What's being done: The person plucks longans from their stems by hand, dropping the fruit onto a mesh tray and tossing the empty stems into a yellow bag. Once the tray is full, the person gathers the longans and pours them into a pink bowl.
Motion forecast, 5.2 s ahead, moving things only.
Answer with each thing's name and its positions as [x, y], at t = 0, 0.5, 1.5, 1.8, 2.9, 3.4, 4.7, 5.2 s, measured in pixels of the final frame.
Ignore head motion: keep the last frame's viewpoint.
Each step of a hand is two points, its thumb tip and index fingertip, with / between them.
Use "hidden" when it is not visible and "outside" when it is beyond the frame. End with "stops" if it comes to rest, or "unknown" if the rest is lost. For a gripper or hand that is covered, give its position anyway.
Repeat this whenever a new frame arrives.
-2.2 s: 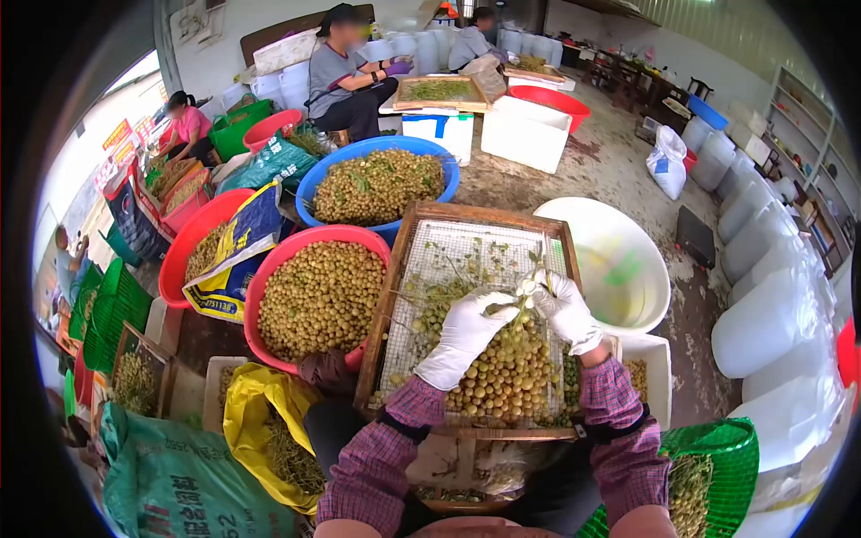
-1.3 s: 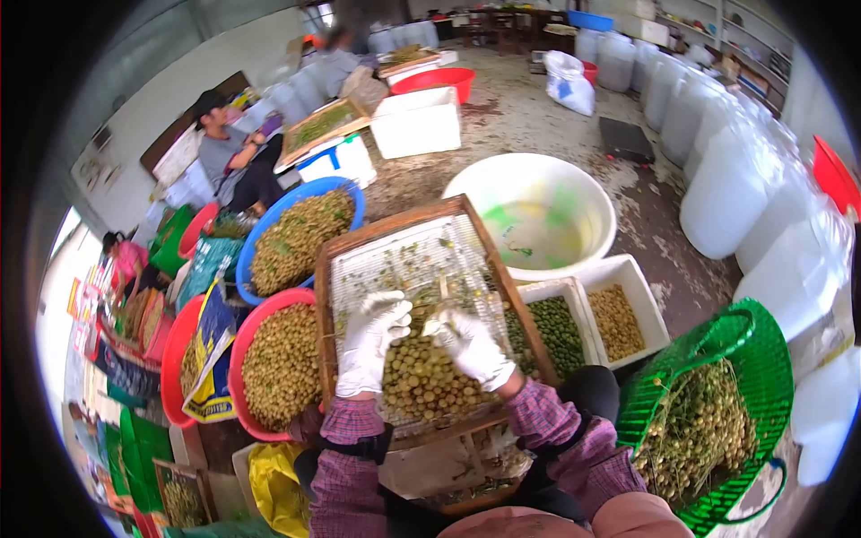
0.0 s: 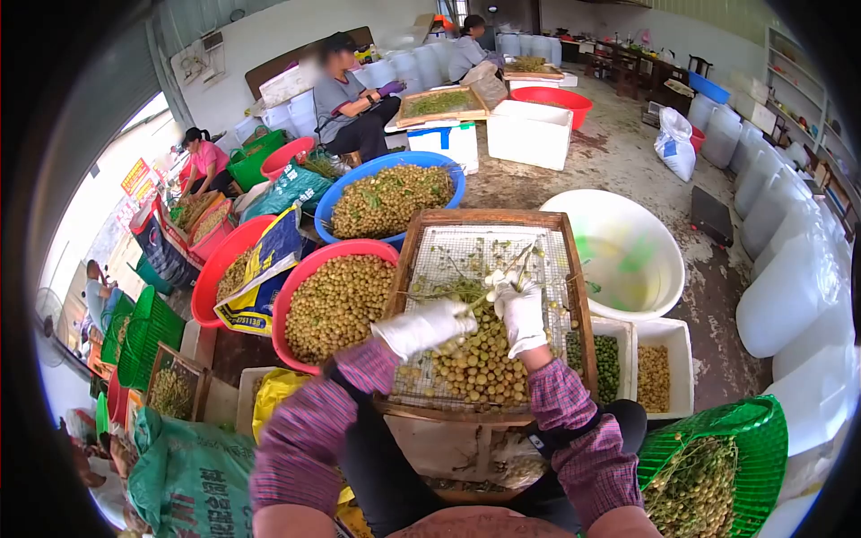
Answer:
bunch of longan stems: [503, 277] [507, 271] [514, 270] [525, 282] [542, 285] [556, 298] [512, 285] [534, 290]
left hand: [478, 325]/[472, 330] [497, 320]/[485, 284] [499, 317]/[496, 297] [488, 322]/[490, 323] [496, 327]/[490, 314] [461, 324]/[465, 312] [491, 320]/[502, 328] [493, 323]/[503, 315]
right hand: [497, 278]/[489, 279] [502, 276]/[494, 274] [511, 269]/[508, 269] [534, 264]/[530, 268] [551, 271]/[544, 275] [566, 286]/[559, 284] [499, 285]/[498, 292] [530, 286]/[525, 290]

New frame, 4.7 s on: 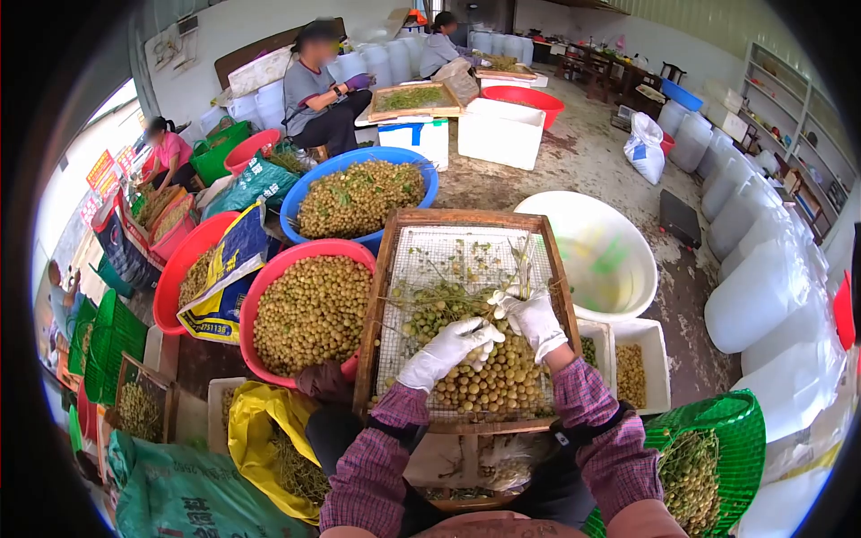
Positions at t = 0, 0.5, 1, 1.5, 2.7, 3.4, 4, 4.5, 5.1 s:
bunch of longan stems: [511, 293] [528, 297] [471, 291] [505, 247] [530, 249] [614, 239] [602, 260] [510, 279] [517, 273]
left hand: [491, 330]/[500, 338] [490, 332]/[497, 323] [454, 339]/[463, 331] [491, 298]/[472, 254] [493, 311]/[497, 307] [463, 329]/[469, 299] [466, 289]/[476, 287] [468, 307]/[477, 308] [475, 322]/[476, 318]
right hand: [498, 294]/[495, 300] [523, 292]/[518, 297] [453, 304]/[459, 289] [490, 254]/[494, 247] [526, 238]/[528, 245] [616, 221]/[608, 225] [591, 237]/[590, 230] [496, 274]/[500, 287] [505, 275]/[506, 288]

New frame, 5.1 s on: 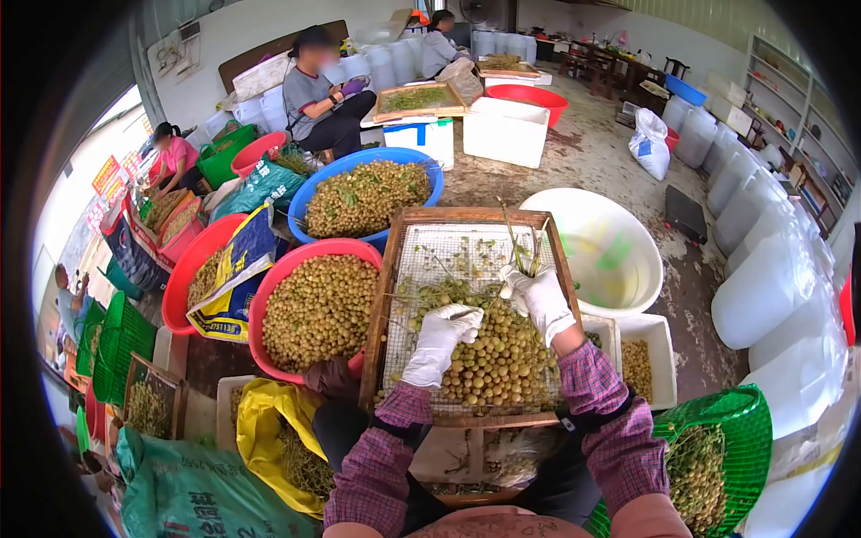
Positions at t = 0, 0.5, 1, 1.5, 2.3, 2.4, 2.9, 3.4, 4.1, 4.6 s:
bunch of longan stems: [518, 266] [535, 264] [530, 263] [552, 248] [225, 327] [207, 373] hidden hidden hidden hidden
leafy longan sprigs: hidden hidden hidden hidden hidden hidden hidden [446, 262] [518, 251] [520, 280]
left hand: [477, 315]/[478, 311] [495, 334]/[506, 324] [449, 312]/[457, 302] [440, 317]/[447, 311] [239, 346]/[229, 319] [220, 382]/[204, 363] [305, 449]/[300, 443] [280, 367]/[280, 351] [487, 291]/[489, 273] [489, 329]/[499, 334]
right hand: [506, 268]/[507, 282] [525, 261]/[520, 266] [518, 269]/[513, 266] [538, 249]/[532, 247] [210, 352]/[215, 307] [228, 365]/[233, 315] [445, 275]/[445, 270] [440, 272]/[450, 270] [516, 246]/[510, 241] [520, 262]/[514, 259]

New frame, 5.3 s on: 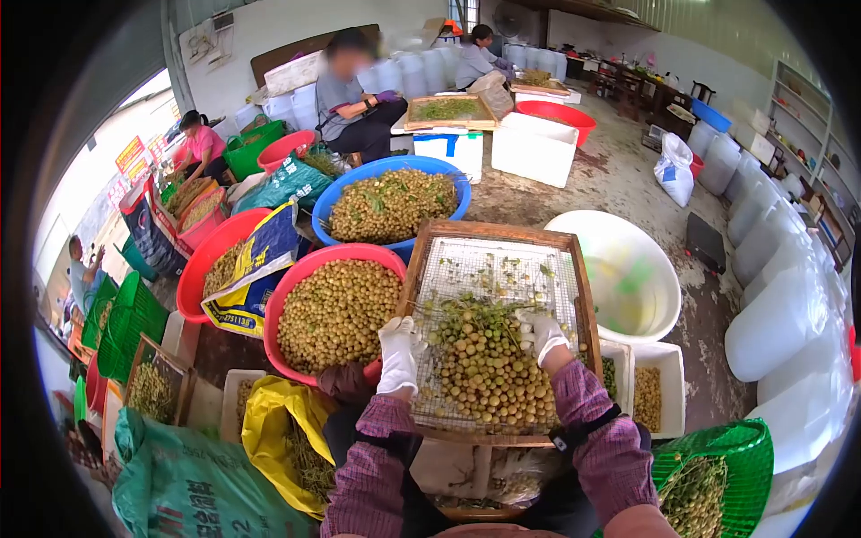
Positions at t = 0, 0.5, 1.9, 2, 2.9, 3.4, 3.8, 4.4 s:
leafy longan sprigs: [518, 320] [485, 326] [534, 301] [519, 301] [486, 280] [514, 318] [516, 333] [519, 337]
left hand: [409, 317]/[410, 319] [450, 331]/[453, 329] [513, 345]/[494, 301] [508, 340]/[505, 329] [455, 329]/[454, 319] [510, 313]/[499, 290] [502, 333]/[505, 322] [519, 349]/[514, 336]
right hand: [523, 312]/[518, 311] [480, 324]/[478, 324] [532, 289]/[524, 296] [521, 290]/[513, 297] [501, 266]/[504, 265] [520, 303]/[514, 301] [515, 319]/[524, 316] [521, 322]/[531, 329]

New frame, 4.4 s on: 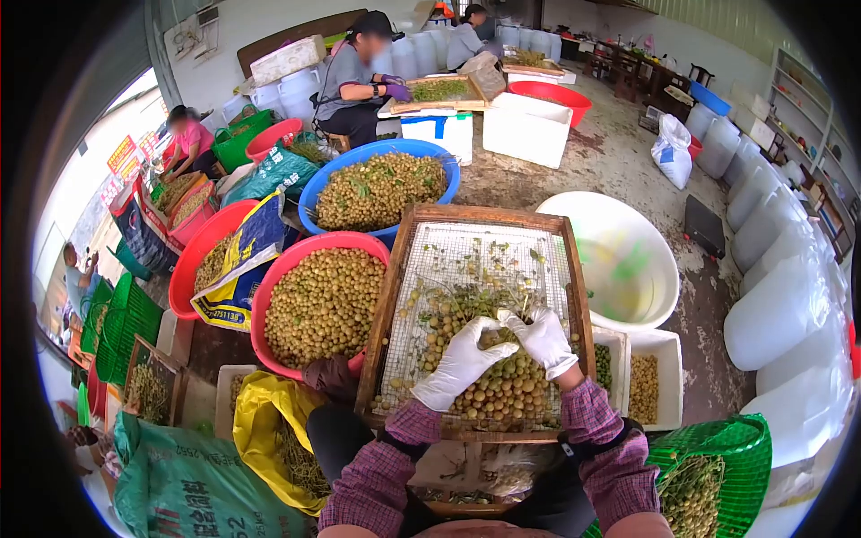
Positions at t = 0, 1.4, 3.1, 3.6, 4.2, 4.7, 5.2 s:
leafy longan sprigs: [503, 331] [502, 333] hidden hidden hidden [509, 333] [531, 322]
left hand: [504, 343]/[498, 329] [472, 315]/[477, 310] unknown

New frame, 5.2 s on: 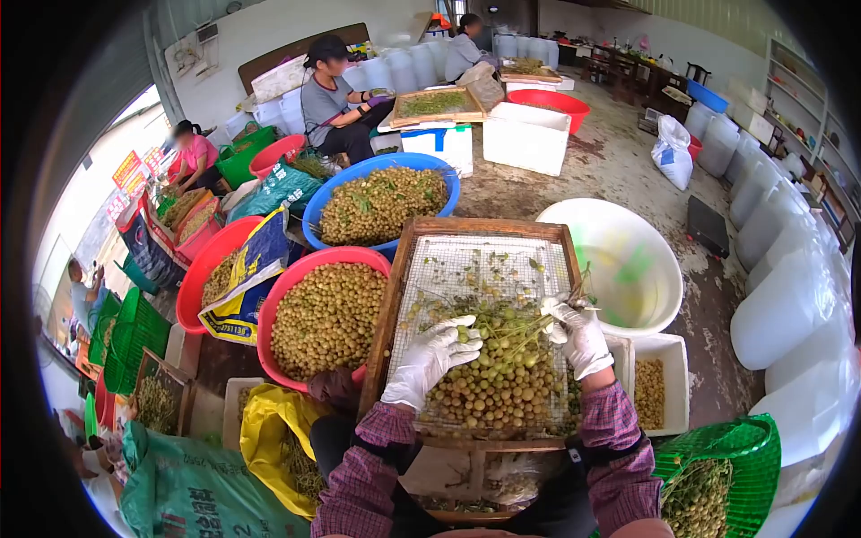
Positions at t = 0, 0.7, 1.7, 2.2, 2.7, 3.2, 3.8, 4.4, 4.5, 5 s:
leafy longan sprigs: [525, 331] [521, 342] [515, 287] [250, 466] hidden hidden hidden hidden hidden hidden
green longan cluster: hidden hidden hidden hidden [442, 345] [454, 364] [465, 370] [464, 371] [467, 377] [468, 378]
left hand: [456, 330]/[469, 321] [495, 355]/[503, 338] [438, 331]/[447, 328] [447, 343]/[457, 343] [413, 317]/[417, 308] [428, 330]/[436, 320] [445, 334]/[456, 334] [439, 329]/[447, 331] [445, 334]/[451, 335] [429, 330]/[439, 334]
right hand: [552, 307]/[552, 302] [530, 321]/[526, 317] [517, 286]/[505, 278] [243, 435]/[253, 406] [498, 343]/[495, 327] [458, 391]/[474, 370] [490, 377]/[492, 363] [487, 373]/[477, 351] [486, 375]/[477, 356] [499, 371]/[495, 361]

